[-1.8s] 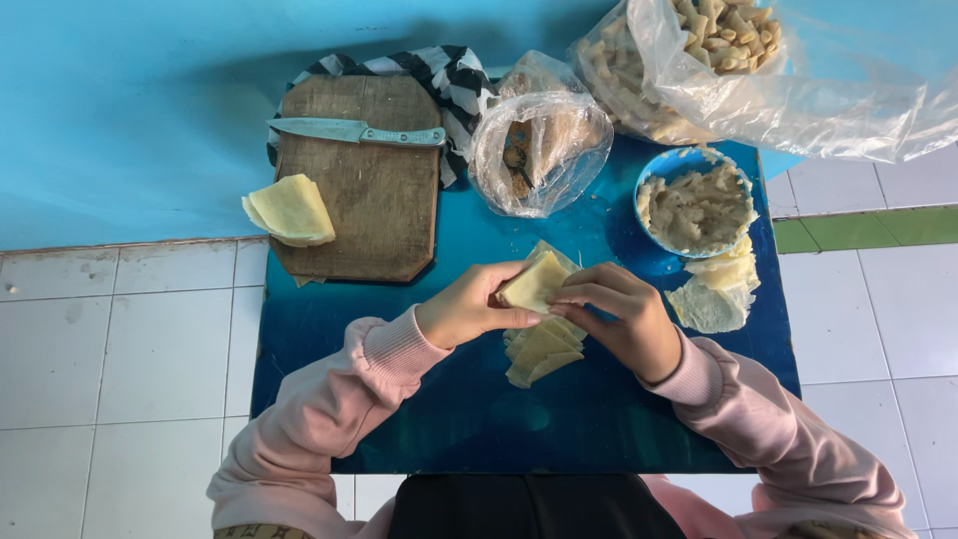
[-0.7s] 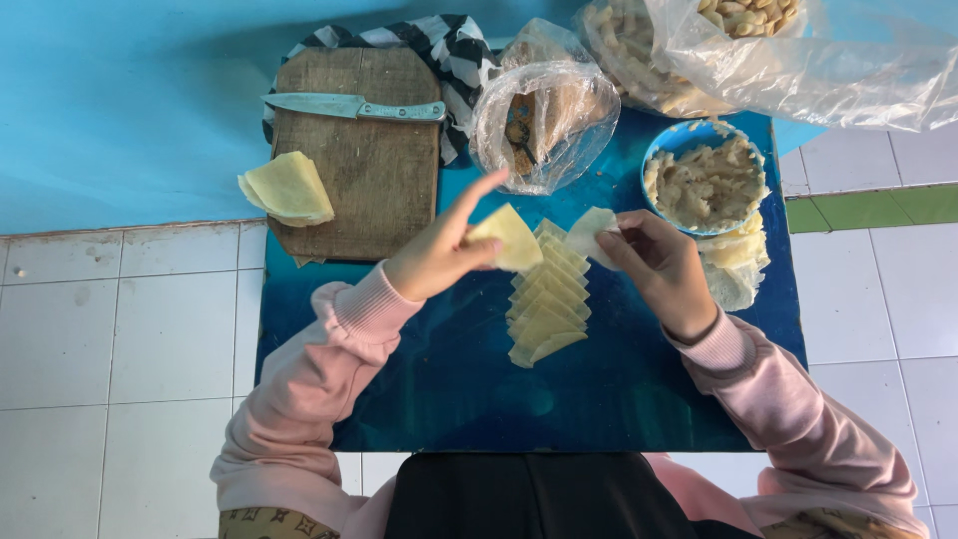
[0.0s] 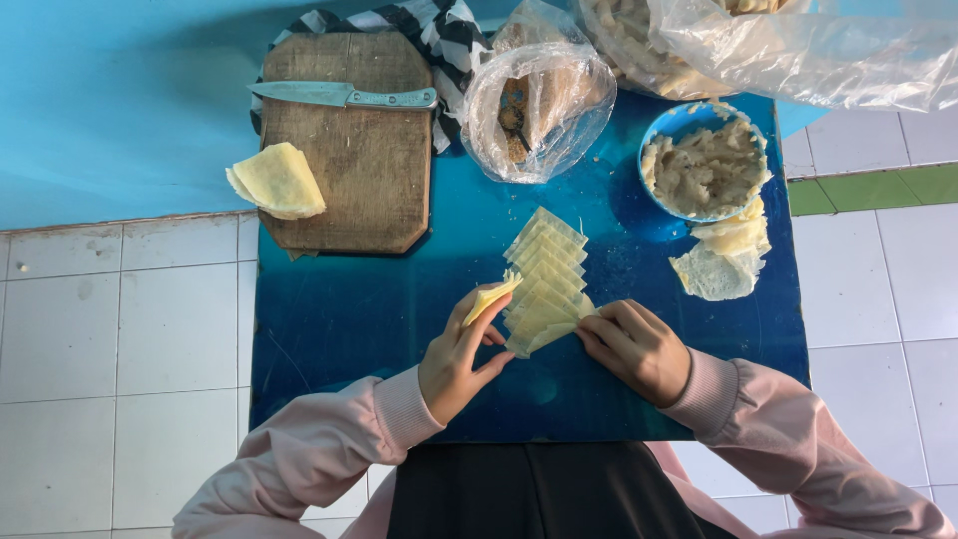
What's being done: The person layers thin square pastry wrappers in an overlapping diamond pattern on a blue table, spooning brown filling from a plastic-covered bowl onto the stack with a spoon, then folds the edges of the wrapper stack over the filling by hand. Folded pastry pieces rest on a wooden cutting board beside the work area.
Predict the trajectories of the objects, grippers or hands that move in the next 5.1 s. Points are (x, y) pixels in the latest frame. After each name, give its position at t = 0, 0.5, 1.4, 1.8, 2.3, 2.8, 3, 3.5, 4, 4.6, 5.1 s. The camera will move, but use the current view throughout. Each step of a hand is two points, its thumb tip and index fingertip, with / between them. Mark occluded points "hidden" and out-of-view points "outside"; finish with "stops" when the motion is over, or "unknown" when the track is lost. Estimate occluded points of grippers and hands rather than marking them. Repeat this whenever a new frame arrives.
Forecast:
small stack of yellow pastry wrappers: (491, 298) (490, 285) (505, 291) (535, 270) (529, 271) (529, 264) (530, 267) (530, 269) (530, 266) (526, 262) (517, 255)
single thin pastry wrapper: (551, 328) (547, 327) (547, 326) (566, 310) (564, 313) (552, 325) (552, 326) (553, 329) (551, 341) stops
left hand: (509, 355)/(506, 295) (501, 336)/(505, 287) (511, 336)/(524, 290) (544, 330)/(554, 270) (541, 328)/(548, 269) (553, 347)/(540, 261) (558, 356)/(541, 261) (549, 356)/(541, 266) (549, 379)/(537, 266) (542, 341)/(536, 261) (514, 300)/(524, 255)
right hand: (582, 334)/(584, 321) (583, 342)/(580, 327) (576, 321)/(566, 298) (596, 293)/(598, 256) (588, 287)/(584, 271) (564, 332)/(541, 306) (564, 342)/(541, 315) (571, 371)/(554, 344) (563, 383)/(547, 354) (565, 387)/(540, 354) (565, 404)/(534, 365)

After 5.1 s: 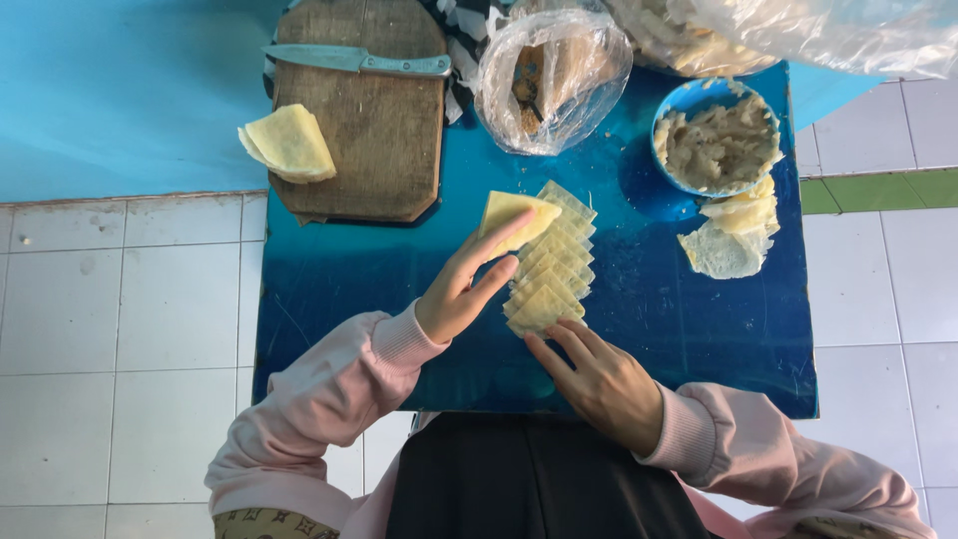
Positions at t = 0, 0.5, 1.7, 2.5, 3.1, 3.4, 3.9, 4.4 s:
small stack of yellow pastry wrappers: (516, 219) (583, 244) (577, 234) (569, 246) (546, 278) (469, 239) (386, 136) (376, 139)
single thin pastry wrapper: hidden hidden hidden (581, 260) (580, 251) (592, 234) (538, 319) (541, 333)
left hand: (512, 263)/(524, 218) (561, 263)/(533, 171) (550, 228)/(576, 227) (564, 273)/(572, 259) (530, 293)/(540, 279) (450, 249)/(472, 236) (383, 125)/(388, 125) (370, 118)/(359, 108)
right hand: (562, 371)/(531, 330) (620, 268)/(644, 215) (582, 264)/(583, 245) (581, 252)/(582, 239) (595, 225)/(596, 218) (601, 221)/(602, 215) (559, 341)/(544, 321) (551, 366)/(537, 345)

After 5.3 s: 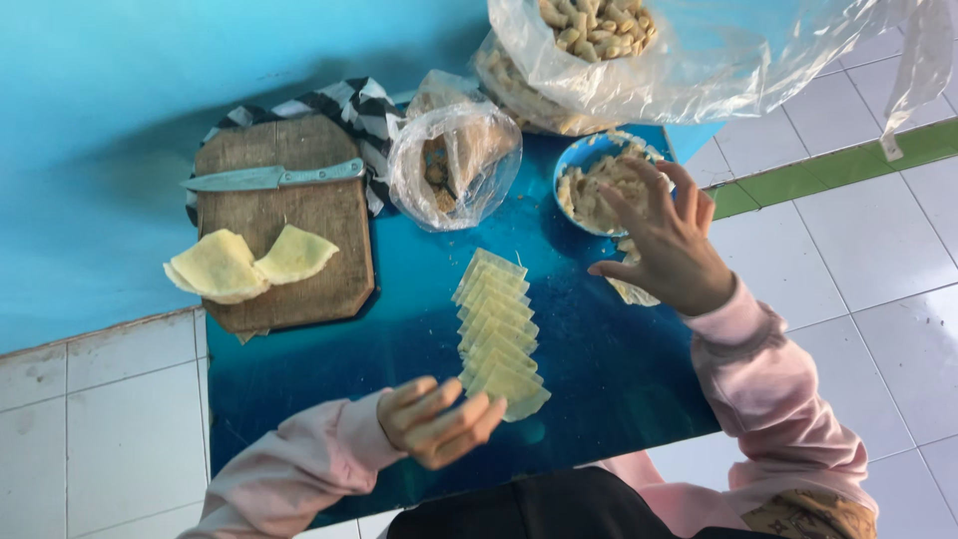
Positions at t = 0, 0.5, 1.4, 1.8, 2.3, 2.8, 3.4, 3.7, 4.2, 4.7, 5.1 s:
left hand: (482, 419)/(495, 401) (481, 430)/(493, 408) (481, 417)/(493, 400) (480, 419)/(495, 404) (492, 441)/(501, 402) (503, 449)/(498, 399) (496, 450)/(499, 400) (496, 451)/(500, 403) (493, 447)/(499, 404) (498, 425)/(492, 402) (497, 429)/(491, 400)
right hand: (591, 276)/(597, 191) (597, 236)/(585, 202) (593, 244)/(596, 222) (592, 247)/(605, 223) (553, 384)/(514, 337) (548, 395)/(502, 366) (561, 413)/(514, 369) (547, 389)/(499, 353) (538, 339)/(506, 282) (617, 249)/(605, 216) (623, 245)/(616, 217)

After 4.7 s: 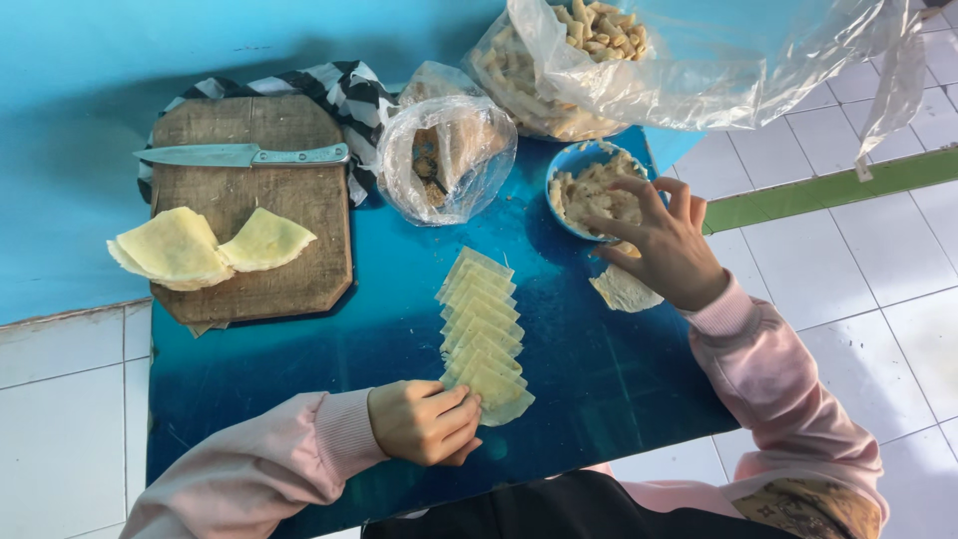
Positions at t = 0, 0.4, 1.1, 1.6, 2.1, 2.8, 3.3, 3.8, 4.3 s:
left hand: (474, 436)/(469, 411) (474, 440)/(467, 409) (475, 432)/(480, 410) (459, 422)/(463, 374) (462, 421)/(464, 374) (462, 419)/(466, 373) stops
right hand: (597, 259)/(587, 226) (602, 256)/(596, 228) (573, 324)/(559, 273) (510, 356)/(472, 317) (524, 390)/(479, 351) (503, 303)/(468, 268) (490, 282)/(485, 224) (601, 261)/(598, 234) (604, 251)/(606, 228)

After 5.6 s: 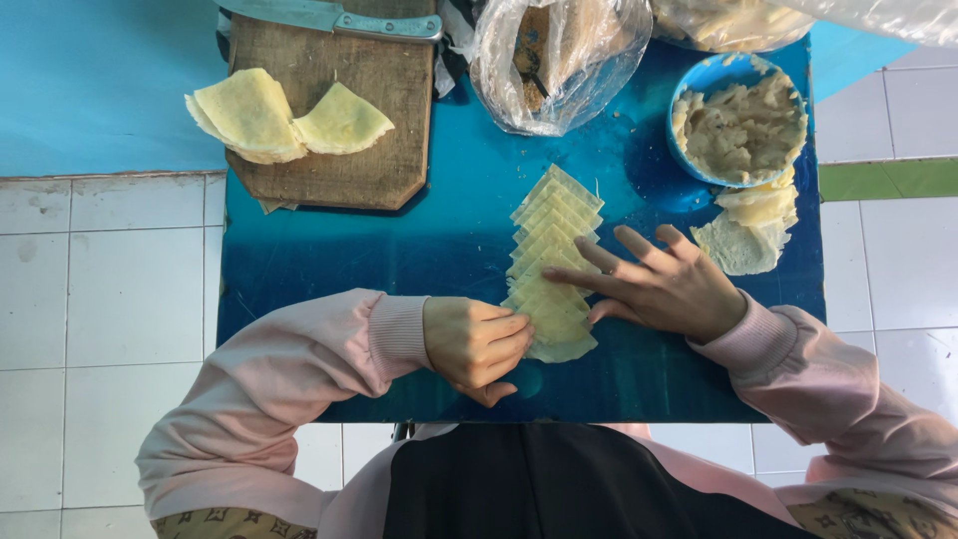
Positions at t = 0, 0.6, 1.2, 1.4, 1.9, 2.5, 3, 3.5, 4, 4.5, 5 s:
left hand: (507, 387)/(518, 339) (508, 385)/(520, 338) (508, 378)/(517, 338) (510, 378)/(518, 338) (511, 381)/(516, 339) (510, 379)/(517, 339) (512, 378)/(522, 338) (517, 373)/(522, 338) (525, 359)/(524, 335) (526, 364)/(521, 337) (528, 368)/(518, 338)
right hand: (584, 321)/(545, 272) (579, 239)/(547, 192) (584, 226)/(580, 150) (607, 243)/(623, 161) (725, 217)/(815, 139) (735, 219)/(792, 151) (780, 241)/(789, 182) (656, 279)/(658, 230) (537, 99)/(551, 64) (595, 41)/(588, 23) (589, 48)/(586, 45)

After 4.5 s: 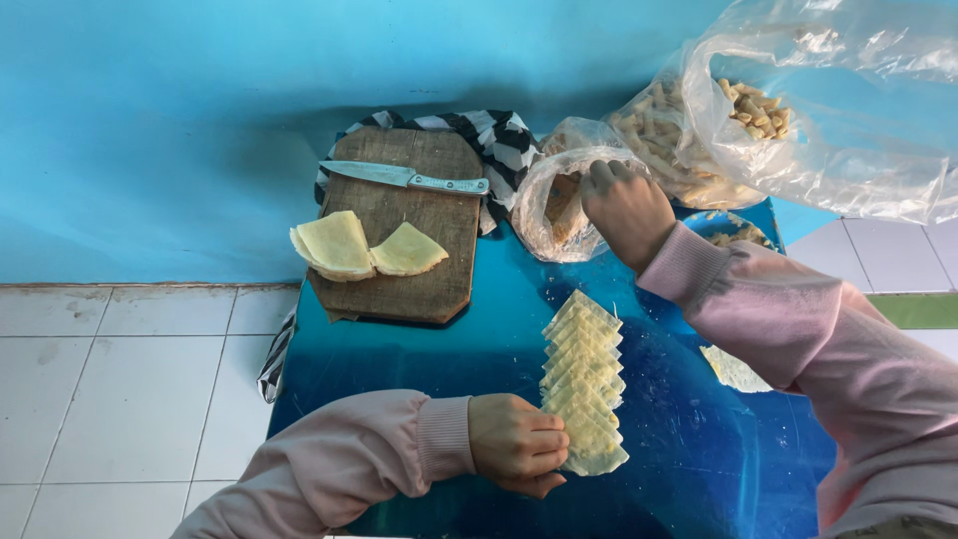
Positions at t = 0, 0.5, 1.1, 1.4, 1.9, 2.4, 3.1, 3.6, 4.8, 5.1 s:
small dark spoon: hidden hidden (575, 218) (577, 211) (574, 212) (572, 213) (597, 236) (623, 435) (624, 428) (609, 449)
left hand: (558, 482)/(552, 453) (560, 486)/(548, 454) (557, 486)/(548, 454) (557, 487)/(546, 455) (558, 486)/(547, 454) (556, 488)/(547, 454) (551, 471)/(556, 453) (543, 447)/(550, 444) (555, 458)/(549, 447) (549, 451)/(553, 447)
right hand: (604, 202)/(598, 190) (599, 206)/(596, 204) (594, 239)/(581, 223) (600, 227)/(589, 214) (601, 225)/(581, 206) (594, 223)/(585, 212) (639, 242)/(622, 233) (664, 447)/(642, 433) (663, 457)/(647, 435) (651, 457)/(629, 445)

